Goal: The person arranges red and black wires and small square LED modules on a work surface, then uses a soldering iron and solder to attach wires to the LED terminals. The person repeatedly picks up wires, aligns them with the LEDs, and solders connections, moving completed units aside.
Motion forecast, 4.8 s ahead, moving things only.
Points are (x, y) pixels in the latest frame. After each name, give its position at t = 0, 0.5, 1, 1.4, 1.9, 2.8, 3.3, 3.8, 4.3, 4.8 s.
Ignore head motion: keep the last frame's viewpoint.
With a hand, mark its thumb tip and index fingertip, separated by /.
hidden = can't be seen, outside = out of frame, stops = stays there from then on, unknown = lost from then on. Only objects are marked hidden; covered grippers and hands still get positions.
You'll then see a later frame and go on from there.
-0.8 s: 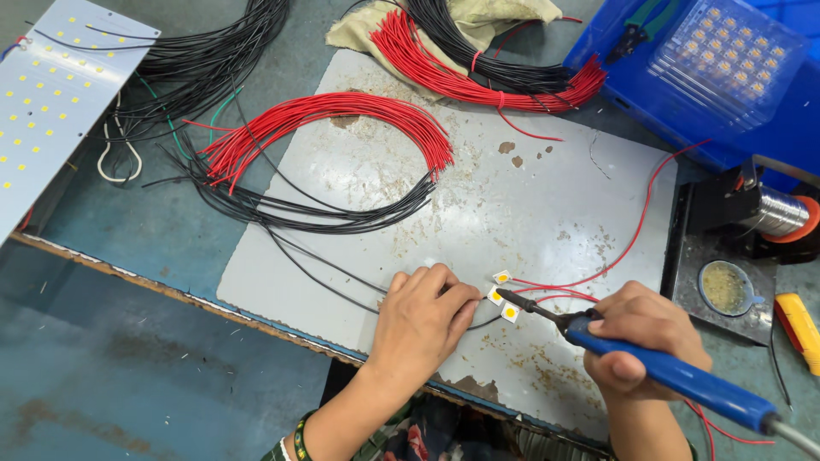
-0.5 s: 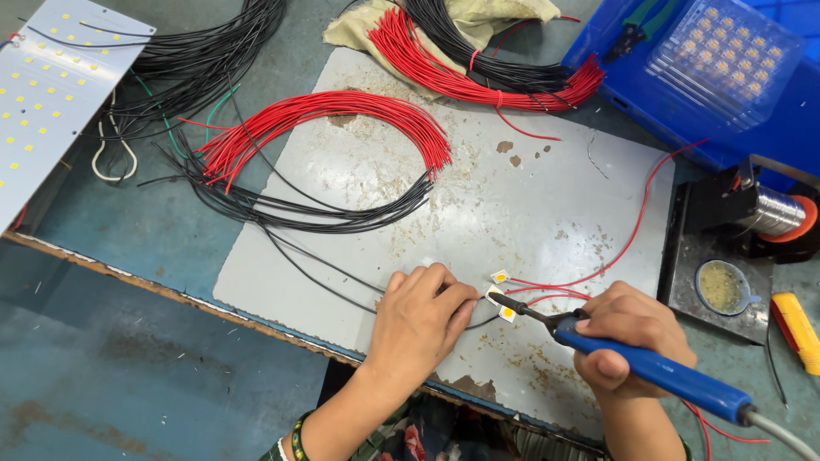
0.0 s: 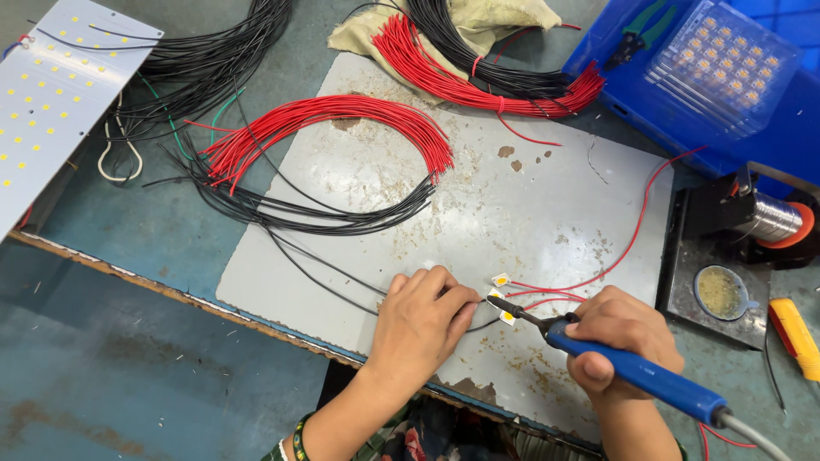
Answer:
blue soldering iron: (612, 359) (643, 365) (701, 296) (731, 270) (736, 268) (729, 260) (718, 262) (717, 275) (674, 308) (652, 308)
single black wire: hidden hidden hidden hidden hidden hidden hidden (301, 220) (357, 269) (362, 269)
left hand: (474, 310)/(474, 299) (473, 310)/(473, 303) (472, 310)/(472, 302) (472, 301)/(472, 287) (470, 274)/(478, 267) (441, 245)/(446, 234) (403, 211)/(398, 206) (408, 221)/(404, 210) (467, 291)/(467, 281) (466, 289)/(467, 281)
right hand: (592, 361)/(588, 325) (640, 378)/(628, 330) (771, 336)/(737, 295) (807, 316)/(748, 273) (809, 307)/(741, 266) (802, 300)/(738, 262) (801, 299)/(732, 262) (812, 302)/(729, 268) (718, 310)/(667, 297) (667, 311)/(640, 294)

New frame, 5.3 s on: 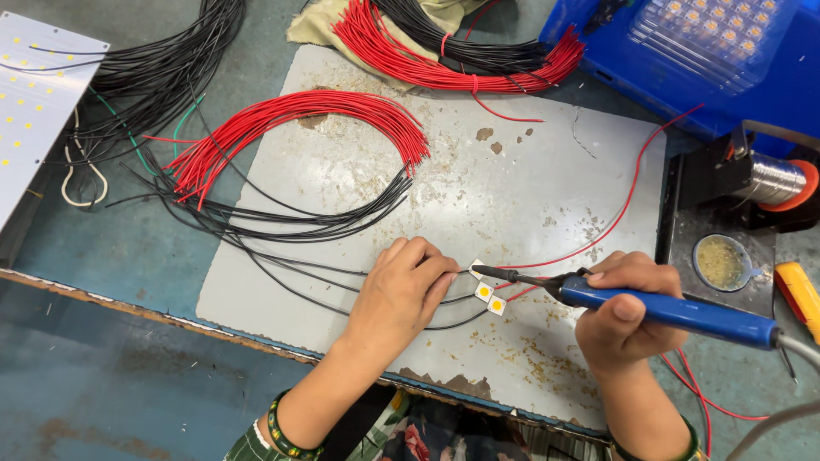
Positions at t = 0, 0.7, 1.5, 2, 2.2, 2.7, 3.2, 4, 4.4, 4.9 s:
blue soldering iron: (625, 302) (612, 298) (578, 303) (601, 304) (597, 304) (583, 306) (693, 297) outside outside outside
single black wire: (348, 271) (351, 271) (351, 269) (354, 271) (354, 271) (353, 269) (354, 267) (317, 264) (337, 263) (342, 269)
small square LED module with red lead: (478, 269) (478, 269) (478, 269) (478, 269) (478, 269) (478, 269) (480, 266) (461, 266) (470, 262) (477, 265)
left hand: (453, 279)/(453, 271) (455, 278)/(455, 269) (459, 276)/(462, 265) (459, 278)/(462, 266) (459, 277)/(462, 267) (459, 275)/(461, 267) (459, 273)/(458, 266) (431, 271)/(434, 261) (445, 270)/(445, 261) (405, 327)/(395, 258)
right hand: (627, 302)/(619, 277) (609, 297)/(608, 276) (557, 282)/(571, 276) (599, 301)/(605, 278) (595, 298)/(603, 278) (574, 293)/(583, 281) (791, 314)/(748, 287) outside outside (748, 365)/(777, 352)

